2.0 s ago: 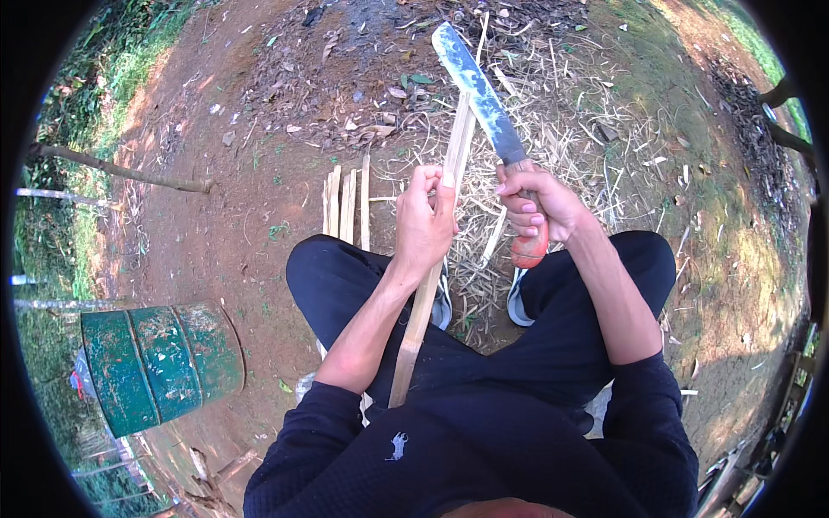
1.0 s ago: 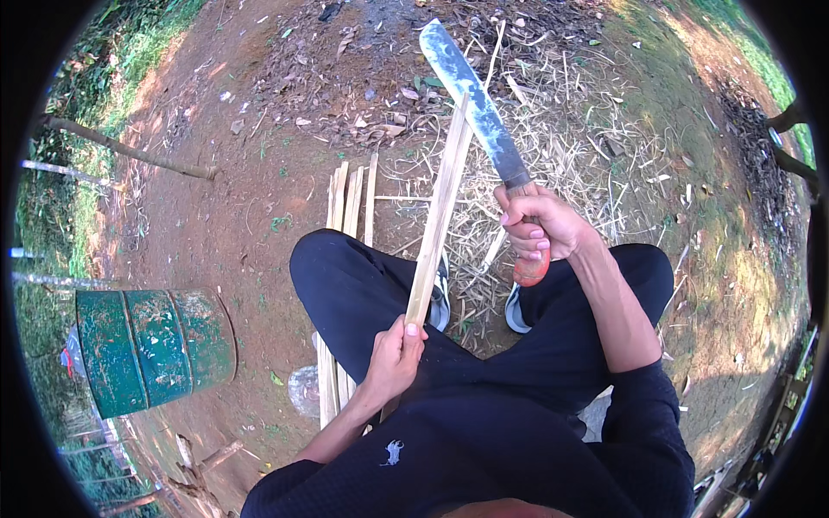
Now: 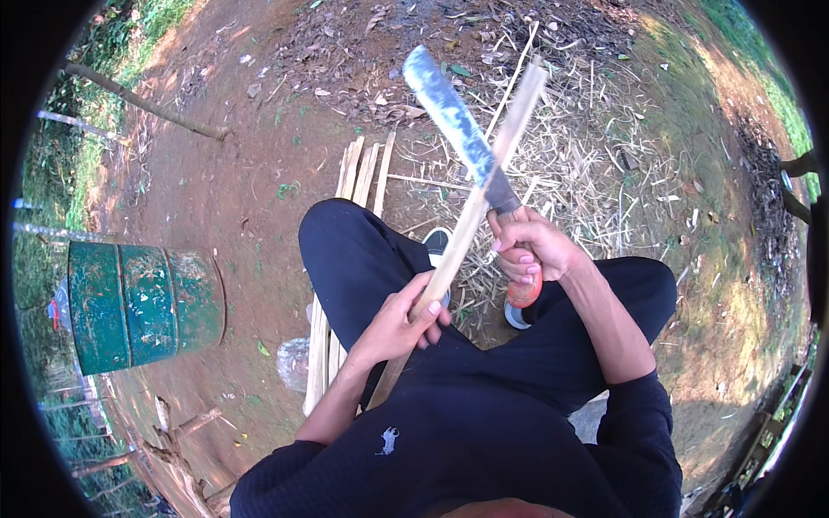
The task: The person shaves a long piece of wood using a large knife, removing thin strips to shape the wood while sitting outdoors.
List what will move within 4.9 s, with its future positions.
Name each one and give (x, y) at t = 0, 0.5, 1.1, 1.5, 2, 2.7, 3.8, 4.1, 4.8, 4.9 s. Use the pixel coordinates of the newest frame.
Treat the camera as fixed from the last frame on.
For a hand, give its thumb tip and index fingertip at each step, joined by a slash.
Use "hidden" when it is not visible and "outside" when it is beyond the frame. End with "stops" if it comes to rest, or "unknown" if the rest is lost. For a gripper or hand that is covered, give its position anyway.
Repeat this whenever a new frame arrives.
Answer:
large knife with red handle: (481, 163) (457, 193) (475, 172) (579, 121) (570, 132) (608, 135) (618, 122) (598, 124) (615, 118) (618, 119)
long flat piece of wood: (456, 249) (458, 228) (449, 214) (475, 228) (490, 226) (502, 239) (482, 221) (483, 228) (493, 227) (492, 227)
left hand: (439, 293)/(446, 278) (457, 272)/(445, 237) (445, 253)/(451, 225) (454, 267)/(464, 280) (468, 262)/(474, 273) (411, 193)/(424, 192) (469, 244)/(467, 265) (467, 263)/(472, 263) (462, 278)/(470, 282) (463, 279)/(470, 282)
right hand: (494, 253)/(506, 242) (483, 279)/(492, 271) (496, 247)/(509, 239) (565, 171)/(573, 171) (548, 159)/(542, 165) (578, 153)/(594, 170) (596, 148)/(605, 171) (585, 149)/(589, 156) (613, 137)/(599, 146) (613, 139)/(602, 147)

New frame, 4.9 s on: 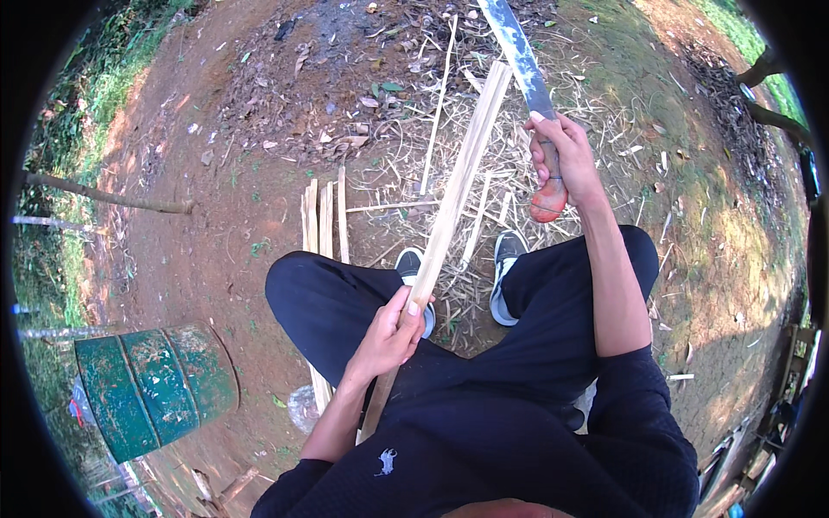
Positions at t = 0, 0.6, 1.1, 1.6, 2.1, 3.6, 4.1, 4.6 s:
large knife with red handle: (536, 93) (534, 99) (500, 126) (488, 138) (481, 131) (465, 163) (457, 159) (501, 117)
long flat piece of wood: (438, 243) (441, 245) (440, 249) (434, 254) (434, 245) (422, 255) (420, 247) (443, 225)
left hand: (420, 302)/(432, 302) (425, 303)/(433, 303) (420, 296)/(435, 300) (436, 310)/(429, 296) (437, 313)/(430, 293) (435, 302)/(428, 281) (440, 287)/(428, 266) (411, 339)/(416, 361)
right hand: (537, 117)/(529, 127) (533, 123)/(531, 133) (504, 152)/(508, 162) (491, 172)/(500, 177) (486, 173)/(498, 169) (489, 194)/(503, 188) (470, 200)/(479, 199) (501, 156)/(507, 158)

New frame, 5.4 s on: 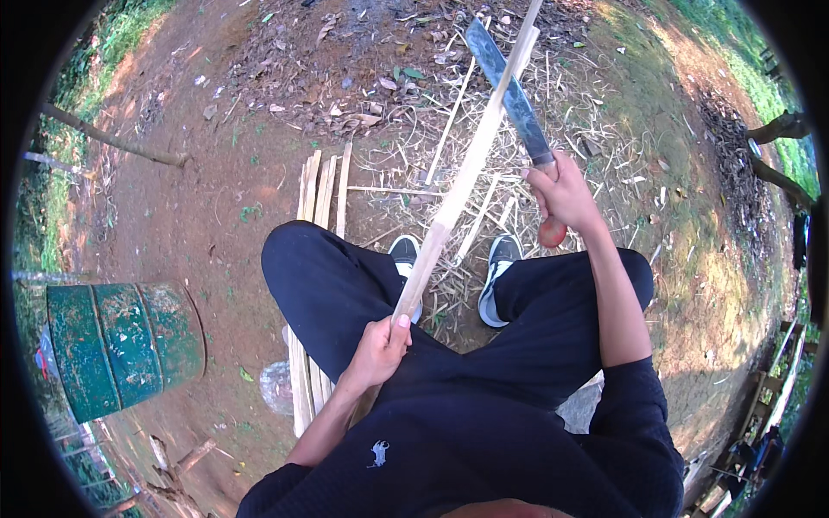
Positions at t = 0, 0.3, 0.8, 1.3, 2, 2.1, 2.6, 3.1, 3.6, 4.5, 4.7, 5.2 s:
large knife with red handle: (527, 127) (546, 112) (550, 126) (535, 135) (535, 176) (531, 177) (583, 125) (485, 206) (510, 174) (488, 219) (484, 213) (492, 209)
long flat piece of wood: (452, 208) (459, 210) (477, 215) (472, 215) (480, 228) (477, 223) (470, 225) (445, 230) (449, 235) (450, 244) (450, 243) (454, 235)
left hand: (405, 316)/(404, 343) (408, 320)/(406, 346) (416, 314)/(414, 343) (410, 315)/(409, 346) (415, 316)/(412, 345) (414, 315)/(412, 345) (412, 315)/(410, 344) (410, 301)/(413, 330) (412, 300)/(416, 327) stops
right hand: (527, 175)/(535, 177) (551, 152)/(557, 153) (556, 162)/(559, 164) (548, 175)/(559, 173) (551, 221)/(553, 217) (542, 221)/(545, 217) (576, 162)/(581, 168) (508, 255)/(513, 246) (522, 224)/(525, 220) (507, 266)/(514, 265) (508, 259)/(518, 250) (509, 261)/(512, 256)

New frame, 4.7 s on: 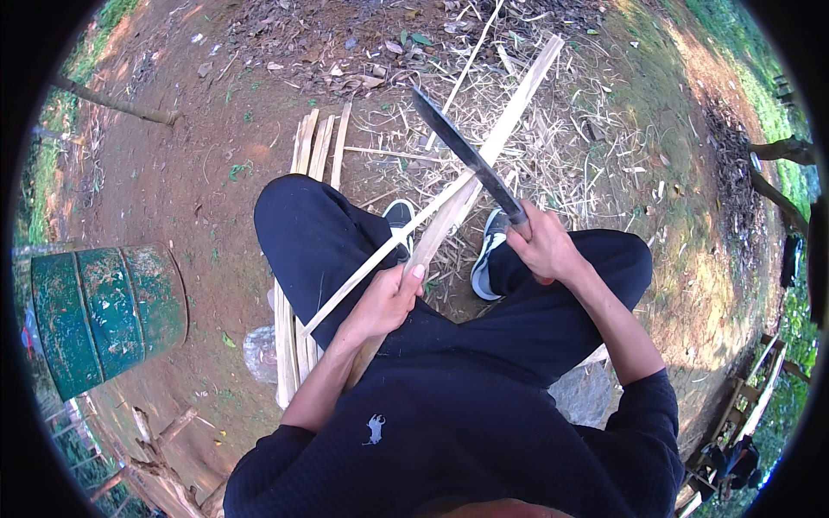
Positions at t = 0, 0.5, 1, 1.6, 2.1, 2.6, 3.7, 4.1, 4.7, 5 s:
large knife with red handle: (490, 180) (501, 176) (500, 190) (492, 179) (511, 175) (486, 190) (489, 182) (561, 141) (592, 125) (570, 144)
long flat piece of wood: (453, 207) (459, 199) (465, 210) (462, 206) (465, 210) (461, 214) (463, 208) (501, 210) (513, 199) (499, 197)
left hand: (420, 265)/(417, 296) (417, 267)/(416, 295) (422, 278)/(418, 305) (425, 272)/(419, 299) (423, 274)/(425, 295) (424, 276)/(425, 297) (436, 261)/(443, 268) (452, 267)/(465, 274) (402, 318)/(398, 336) (394, 311)/(389, 333)
right hand: (512, 229)/(521, 221) (514, 230)/(518, 226) (514, 244)/(523, 239) (509, 234)/(520, 224) (512, 228)/(515, 223) (508, 243)/(518, 232) (500, 240)/(505, 234) (542, 168)/(545, 206) (570, 161)/(581, 172) (563, 185)/(571, 187)

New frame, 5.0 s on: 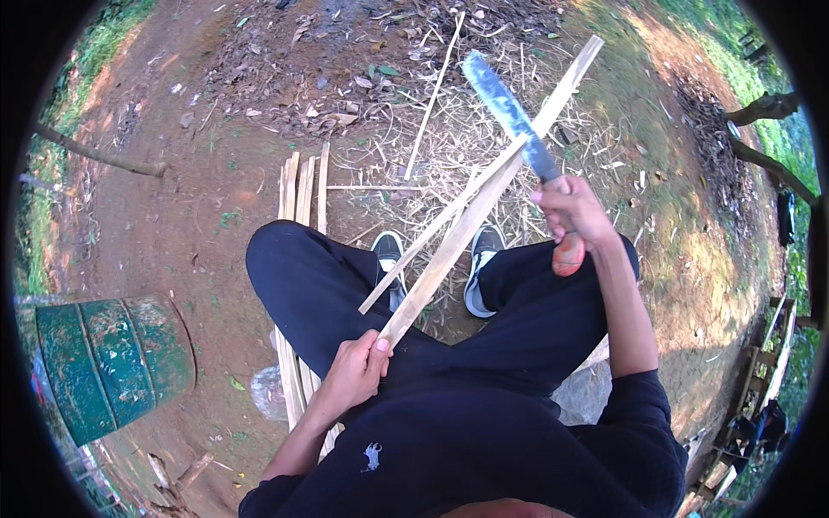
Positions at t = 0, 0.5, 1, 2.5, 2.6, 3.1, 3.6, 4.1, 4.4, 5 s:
large knife with red handle: (535, 154) (503, 182) (516, 151) (526, 143) (465, 196) (516, 153) (514, 123) (461, 179) (434, 195) (454, 145)
long flat piece of wood: (474, 218) (453, 202) (447, 191) (446, 200) (435, 199) (455, 217) (444, 200) (425, 198) (417, 188) (420, 187)
left hand: (386, 338)/(385, 359) (389, 309)/(387, 328) (379, 296)/(378, 314) (381, 309)/(378, 326) (378, 303)/(376, 321) (383, 324)/(375, 336) (379, 316)/(371, 328) (373, 319)/(365, 333) (375, 309)/(368, 326) (381, 294)/(379, 312)
right hand: (533, 195)/(542, 196) (524, 246)/(522, 237) (531, 216)/(534, 207) (539, 214)/(544, 209) (515, 243)/(515, 232) (536, 216)/(535, 205) (518, 189)/(521, 184) (503, 239)/(505, 229) (492, 250)/(495, 245) (479, 236)/(478, 229)

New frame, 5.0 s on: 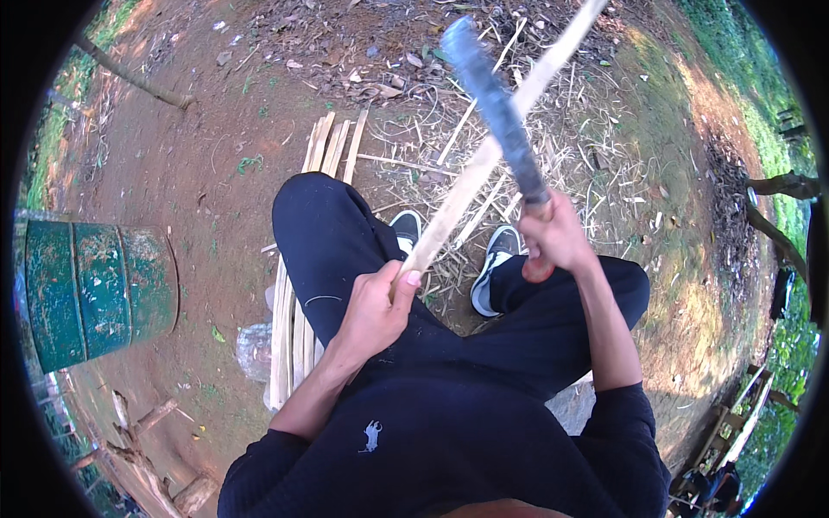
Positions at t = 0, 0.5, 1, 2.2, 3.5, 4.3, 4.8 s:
large knife with red handle: (513, 142) (494, 182) (481, 153) (468, 230) (482, 169) (576, 140) (571, 134)
long flat piece of wood: (475, 174) (478, 184) (482, 191) (501, 184) (481, 206) (487, 232) (516, 199)
left hand: (413, 270)/(404, 289) (421, 274)/(415, 291) (432, 273)/(426, 284) (424, 298)/(416, 304) (429, 298)/(415, 312) (436, 307)/(426, 320) (455, 264)/(453, 277)
right hand: (517, 235)/(518, 228) (521, 249)/(521, 240) (508, 235)/(511, 233) (537, 221)/(543, 220) (547, 191)/(553, 195) (586, 180)/(588, 182) (528, 169)/(529, 176)

